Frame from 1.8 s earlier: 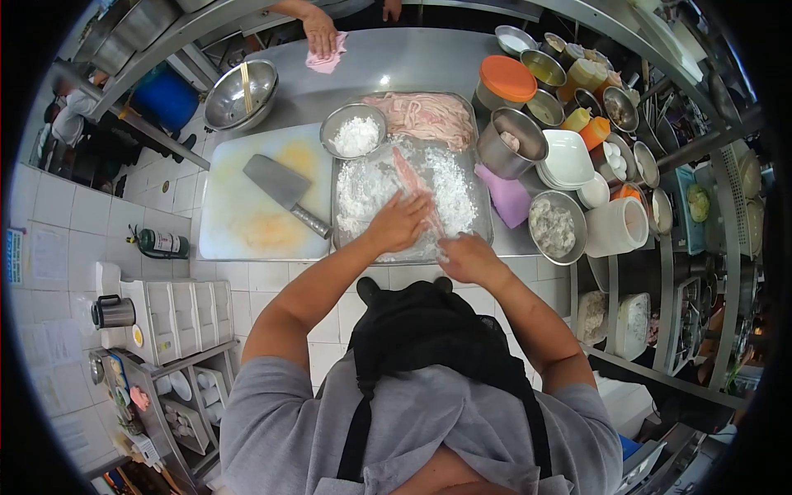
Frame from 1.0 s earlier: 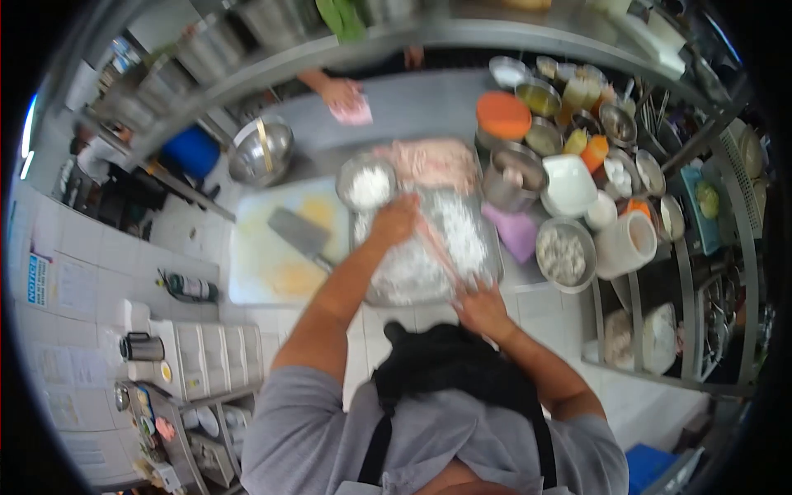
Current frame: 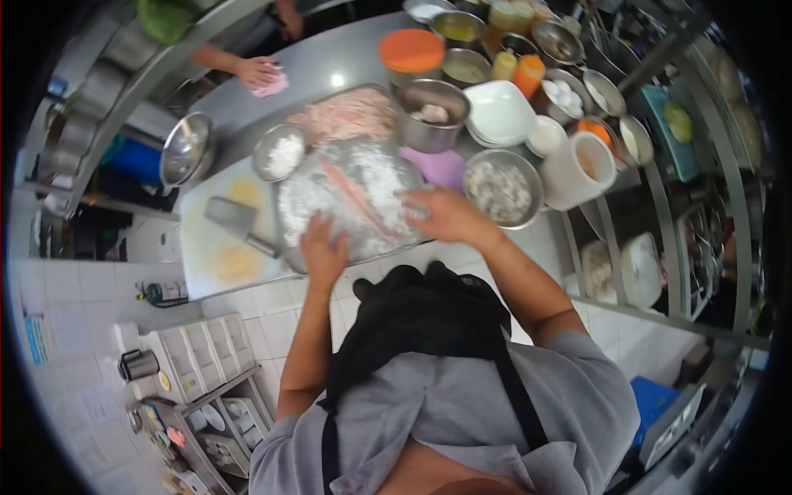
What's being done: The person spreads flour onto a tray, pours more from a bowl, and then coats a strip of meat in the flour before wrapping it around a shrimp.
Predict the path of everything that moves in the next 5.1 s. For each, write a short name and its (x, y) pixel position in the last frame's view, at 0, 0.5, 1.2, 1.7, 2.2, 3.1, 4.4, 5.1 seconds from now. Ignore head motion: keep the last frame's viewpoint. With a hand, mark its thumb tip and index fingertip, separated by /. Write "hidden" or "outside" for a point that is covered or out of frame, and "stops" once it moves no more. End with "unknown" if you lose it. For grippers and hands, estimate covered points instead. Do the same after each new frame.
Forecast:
pale peeled raw shrimp: hidden hidden (448, 181) (371, 218) (378, 221) (379, 219) (382, 228) (378, 218)
left hand: (344, 235)/(332, 217) (354, 242)/(344, 231) (374, 248)/(362, 238) (385, 238)/(380, 239) (382, 241)/(380, 238) (367, 226)/(363, 226) (377, 242)/(371, 229) (373, 233)/(365, 228)
right hand: (406, 220)/(404, 199) (509, 204)/(505, 182) (446, 191)/(438, 174) (378, 222)/(366, 211) (380, 223)/(376, 217) (381, 228)/(375, 216) (392, 230)/(381, 221) (380, 222)/(377, 216)

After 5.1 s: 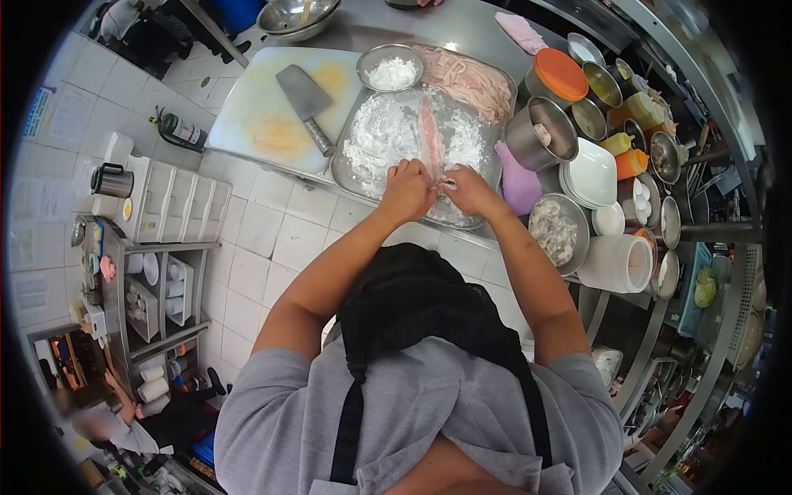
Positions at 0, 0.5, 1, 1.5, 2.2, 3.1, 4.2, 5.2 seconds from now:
left hand: (433, 194)/(429, 186) (430, 182)/(420, 177) (392, 167)/(385, 156) (375, 166)/(369, 154) (434, 188)/(434, 172) (431, 185)/(428, 182) (429, 193)/(430, 183) (425, 196)/(431, 178)
right hand: (445, 189)/(444, 182) (445, 184)/(445, 177) (405, 88)/(409, 83) (393, 69)/(397, 60) (454, 180)/(450, 166) (450, 198)/(445, 180) stops

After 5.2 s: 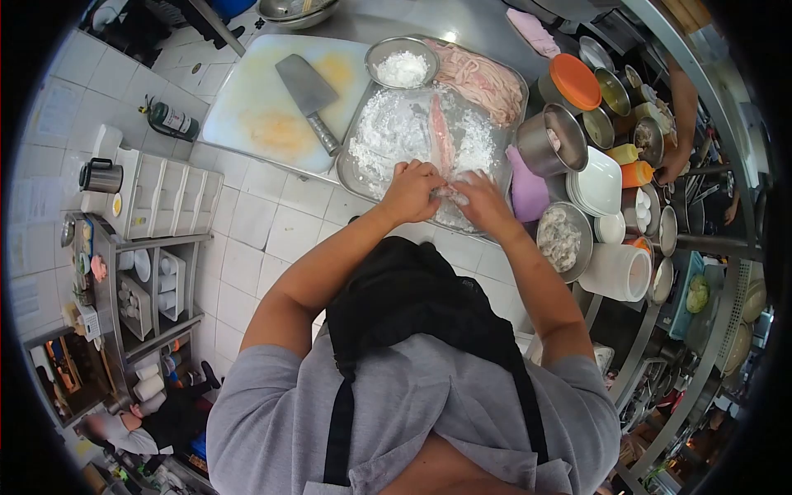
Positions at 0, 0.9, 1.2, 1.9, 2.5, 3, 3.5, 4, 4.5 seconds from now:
pale peeled raw shrimp: (453, 194) (457, 207) (456, 209) (458, 205) (456, 196) (452, 204) (456, 188) (455, 191) (455, 177)
left hand: (436, 201)/(442, 183) (441, 214)/(446, 188) (442, 215)/(446, 193) (443, 214)/(446, 204) (436, 203)/(437, 197) (439, 194)/(430, 193) (440, 200)/(446, 186) (440, 191)/(440, 182) (442, 188)/(443, 177)
right hand: (459, 204)/(452, 186) (461, 217)/(458, 199) (455, 219)/(455, 198) (457, 214)/(456, 193) (460, 200)/(455, 190) (457, 213)/(451, 192) (455, 197)/(450, 185) (457, 197)/(454, 178) (455, 184)/(452, 173)

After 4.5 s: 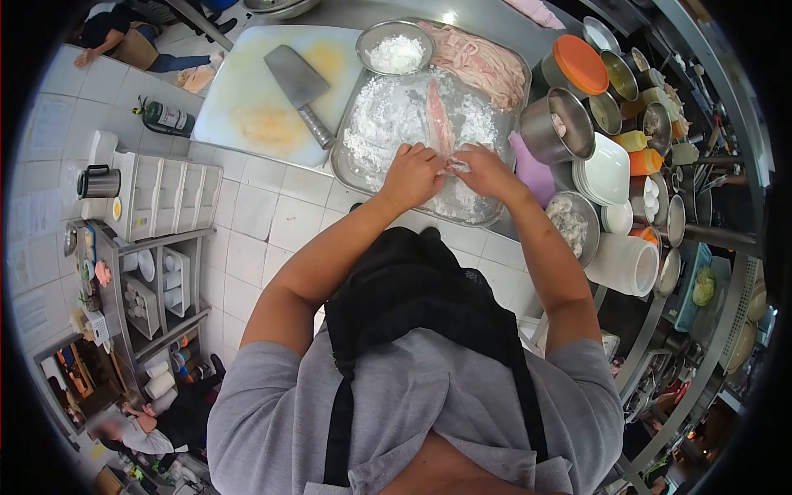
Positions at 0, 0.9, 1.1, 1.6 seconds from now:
pale peeled raw shrimp: (455, 167) (459, 145) (454, 164) (456, 145)
right hand: (455, 174)/(452, 163) (455, 152)/(455, 132) (458, 170)/(453, 149) (454, 156)/(450, 142)

